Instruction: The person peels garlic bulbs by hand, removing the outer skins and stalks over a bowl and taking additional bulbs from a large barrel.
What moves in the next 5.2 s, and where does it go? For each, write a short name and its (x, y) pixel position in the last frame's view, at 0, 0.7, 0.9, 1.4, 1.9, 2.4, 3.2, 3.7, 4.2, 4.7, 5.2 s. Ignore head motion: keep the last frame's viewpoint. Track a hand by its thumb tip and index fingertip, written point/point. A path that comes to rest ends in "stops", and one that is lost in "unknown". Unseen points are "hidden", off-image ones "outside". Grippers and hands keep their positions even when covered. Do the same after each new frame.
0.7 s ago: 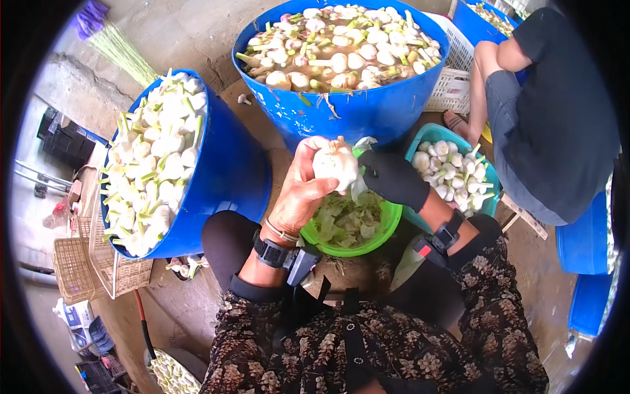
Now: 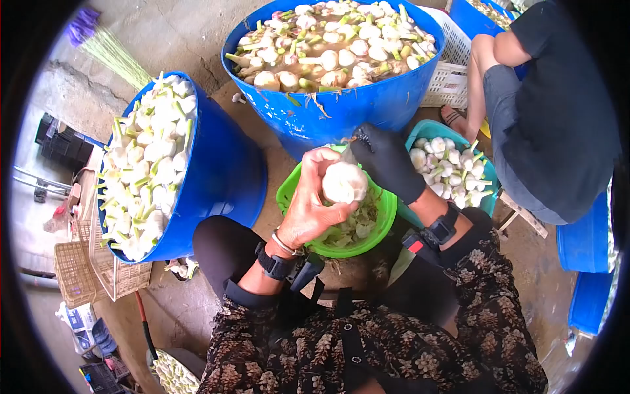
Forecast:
white garlic bulb: (344, 183) (320, 180) (324, 173) (351, 192) (328, 183) (339, 189) (134, 152) hidden hidden hidden hidden
garlic bulb with green stalk: hidden hidden hidden hidden hidden hidden hidden hidden hidden (360, 30) (300, 108)
left hand: (355, 204)/(338, 155) (337, 199)/(323, 158) (343, 191)/(326, 152) (353, 224)/(348, 153) (327, 205)/(325, 164) (334, 220)/(331, 162) (129, 168)/(141, 161) (196, 132)/(198, 119) (307, 124)/(310, 116) (309, 120)/(312, 113) (309, 124)/(300, 103)
right hand: (352, 146)/(358, 142) (344, 180)/(345, 163) (347, 177)/(350, 166) (351, 170)/(351, 163) (344, 169)/(340, 151) (342, 168)/(346, 169) (339, 193)/(343, 189) (339, 197)/(341, 192) (373, 89)/(370, 85) (362, 39)/(357, 23) (309, 123)/(292, 56)

